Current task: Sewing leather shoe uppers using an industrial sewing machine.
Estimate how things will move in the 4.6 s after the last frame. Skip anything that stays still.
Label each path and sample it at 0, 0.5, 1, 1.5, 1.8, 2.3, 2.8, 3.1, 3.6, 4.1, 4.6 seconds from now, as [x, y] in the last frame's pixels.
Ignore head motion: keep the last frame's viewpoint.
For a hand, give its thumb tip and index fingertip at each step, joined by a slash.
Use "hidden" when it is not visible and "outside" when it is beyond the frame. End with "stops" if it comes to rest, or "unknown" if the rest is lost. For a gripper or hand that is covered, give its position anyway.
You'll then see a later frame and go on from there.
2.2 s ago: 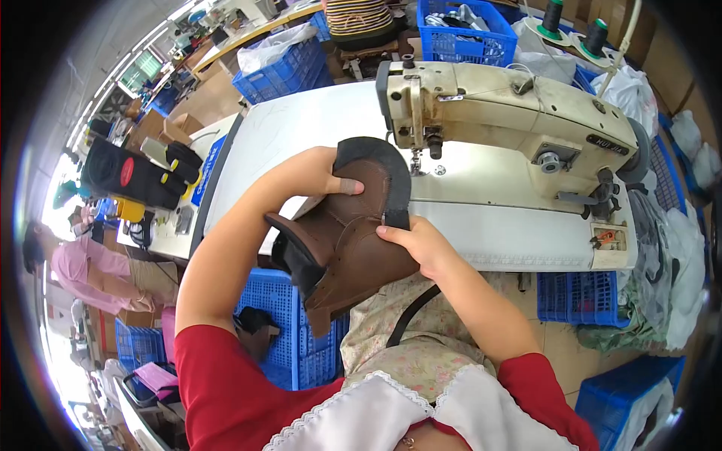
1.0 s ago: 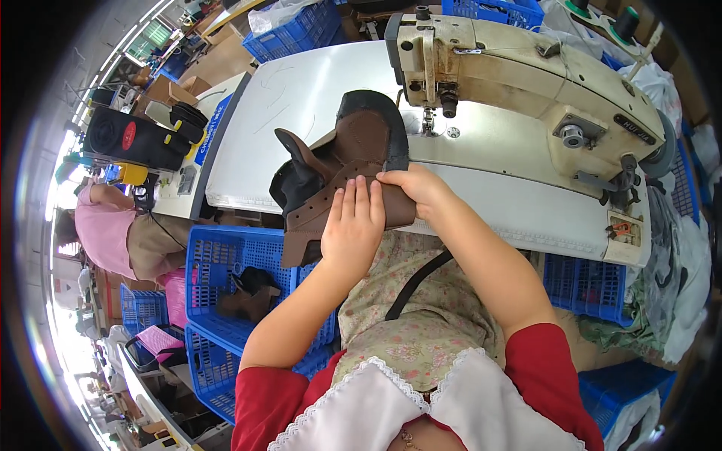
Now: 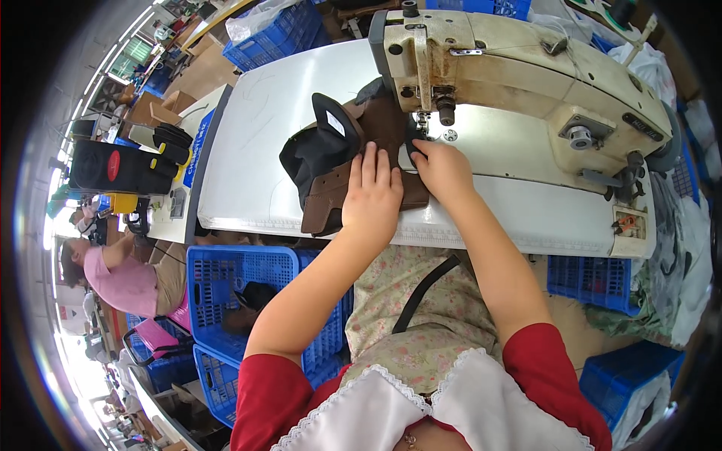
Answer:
brown leather boot upper: [352, 156] [356, 144] [355, 148] [356, 148] [355, 147] [369, 150] [370, 156] [369, 155] [367, 158] [371, 165] [373, 179]
left hand: [389, 194]/[396, 166] [374, 201]/[392, 168] [377, 199]/[393, 169] [381, 196]/[395, 167] [380, 197]/[395, 168] [400, 196]/[411, 169] [407, 201]/[415, 173] [406, 206]/[414, 171] [352, 78]/[350, 84] [369, 129]/[360, 113] [394, 142]/[388, 118]
right hand: [414, 155]/[415, 143] [417, 155]/[419, 149] [409, 160]/[394, 138] [404, 157]/[396, 137] [418, 168]/[410, 154] [436, 161]/[425, 147] [433, 170]/[427, 154] [428, 175]/[427, 156] stops

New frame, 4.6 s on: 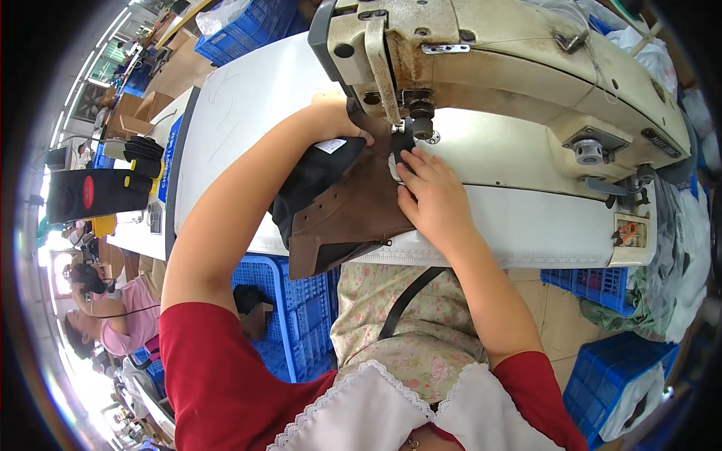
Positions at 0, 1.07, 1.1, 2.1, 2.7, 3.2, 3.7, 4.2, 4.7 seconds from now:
brown leather boot upper: [347, 189] [365, 192] [365, 192] [367, 192] [371, 193] [368, 193] [362, 185] [370, 163] [345, 155]
left hand: [369, 145]/[363, 115] [381, 125]/[369, 108] [381, 125]/[368, 108] [382, 123]/[366, 114] [386, 124]/[371, 109] [386, 127]/[366, 113] [377, 118]/[352, 103] [313, 137]/[301, 136] [402, 194]/[392, 171]
right hand: [405, 188]/[402, 166] [416, 175]/[411, 159] stops

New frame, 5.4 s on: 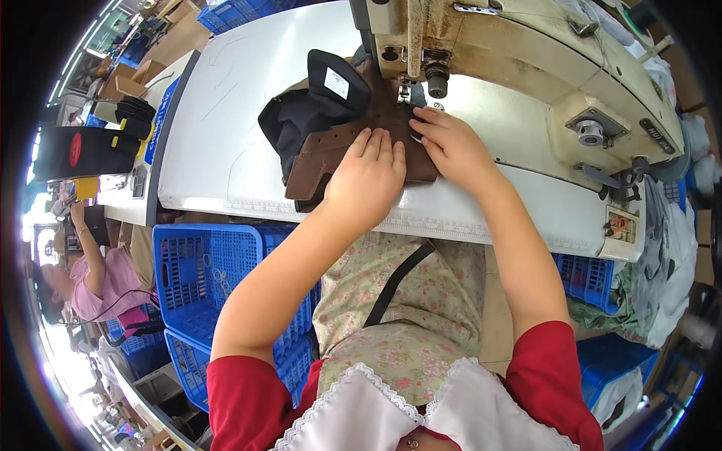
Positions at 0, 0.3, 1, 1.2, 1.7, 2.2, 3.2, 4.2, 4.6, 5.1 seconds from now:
brown leather boot upper: [347, 126] [348, 125] [350, 128] [350, 128] [349, 119] [350, 114] [348, 102] [345, 90] [345, 82] [343, 75]
left hand: [384, 174]/[394, 141] [384, 175]/[394, 142] [380, 181]/[399, 154] [380, 181]/[401, 153] [378, 173]/[400, 145] [381, 171]/[403, 145] [378, 157]/[400, 135] [370, 142]/[399, 122] [368, 135]/[398, 116] [362, 125]/[396, 111]
right hand: [425, 138]/[415, 124] [426, 140]/[415, 125] [444, 141]/[419, 132] [445, 140]/[420, 134] [440, 134]/[419, 129] [444, 131]/[423, 125] [439, 123]/[422, 117] [440, 118]/[424, 111] [440, 116]/[422, 108] [446, 121]/[420, 107]

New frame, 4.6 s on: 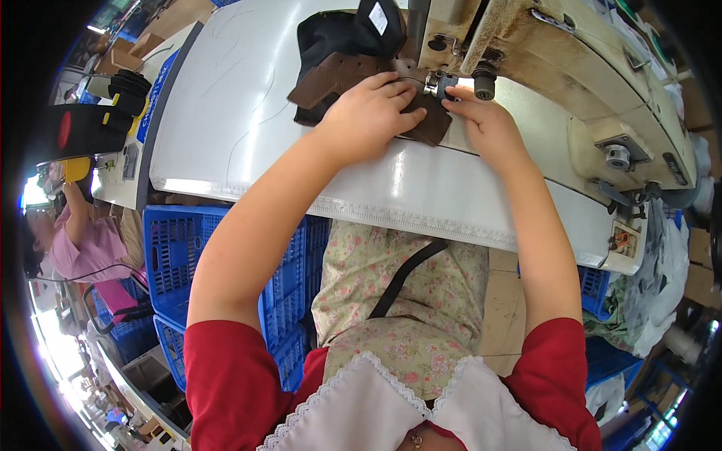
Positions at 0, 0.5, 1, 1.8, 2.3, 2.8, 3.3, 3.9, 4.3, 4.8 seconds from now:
brown leather boot upper: [367, 65] [365, 58] [364, 55] [368, 49] [366, 49] [369, 48] [376, 45] [382, 41] [384, 38] [383, 34]
left hand: [387, 125]/[421, 109] [381, 114]/[419, 102] [388, 118]/[415, 99] [377, 104]/[410, 93] [410, 123]/[418, 108] [406, 121]/[418, 108] [399, 115]/[414, 104] [396, 106]/[414, 96] [396, 106]/[415, 93] [394, 109]/[419, 98]

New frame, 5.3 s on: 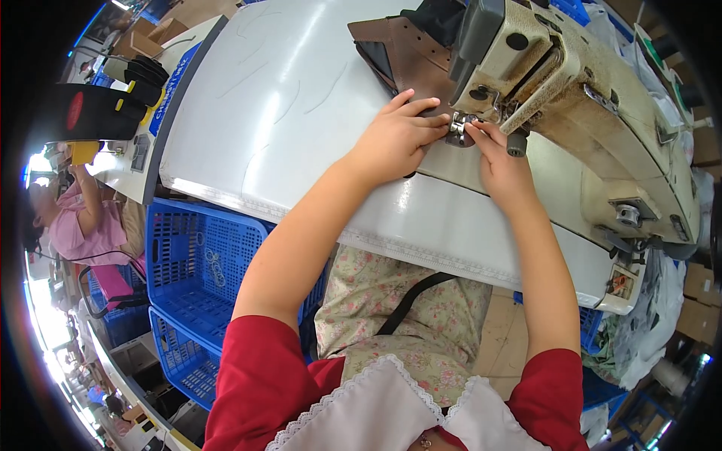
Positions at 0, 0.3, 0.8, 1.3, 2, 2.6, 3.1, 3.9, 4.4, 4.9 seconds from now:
brown leather boot upper: [420, 56] [419, 56] [415, 56] [404, 54] [399, 54] [407, 101] [402, 92] [373, 78] [377, 77] [309, 93]
orange-handled thread snips: [618, 284] [618, 284] [618, 284] [618, 284] [618, 284] [618, 284] [623, 278] [439, 154] [481, 155] [419, 157]
left hand: [428, 139]/[446, 128] [429, 140]/[446, 128] [426, 140]/[447, 128] [421, 135]/[441, 125] [420, 135]/[438, 125] [377, 124]/[421, 106] [388, 113]/[413, 98] [422, 153]/[427, 119] [410, 135]/[418, 109] [334, 159]/[349, 119]
right hand: [492, 153]/[472, 128] [487, 154]/[468, 131] [489, 153]/[470, 129] [676, 271]/[679, 264] [690, 244]/[680, 226] [627, 288]/[629, 278] [622, 281]/[622, 277] [418, 142]/[501, 98] [473, 145]/[490, 127] [424, 165]/[424, 134]

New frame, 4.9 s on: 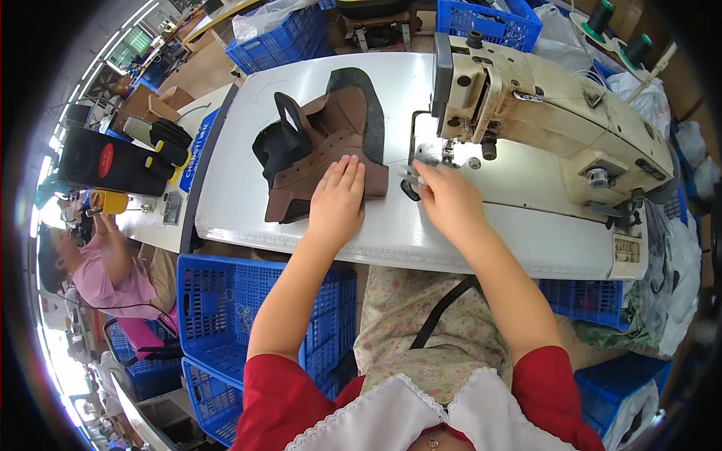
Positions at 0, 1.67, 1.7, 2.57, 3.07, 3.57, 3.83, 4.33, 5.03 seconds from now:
brown leather boot upper: [325, 147] [321, 223] stops
orange-handled thread snips: [420, 183] [402, 221] [401, 222] [415, 222] [397, 220] [416, 214] [404, 234] [382, 216] [400, 233]
left hand: [353, 198]/[360, 164] [353, 301]/[359, 271] [353, 301]/[360, 271] [353, 303]/[360, 272] [354, 307]/[359, 272] [352, 301]/[359, 273] unknown
right hand: [425, 189]/[419, 164] [403, 232]/[404, 212] [404, 232]/[405, 212] [411, 232]/[412, 215] [398, 228]/[396, 212] [409, 221]/[411, 206] [405, 246]/[404, 226] [376, 224]/[383, 210] [398, 242]/[404, 222]

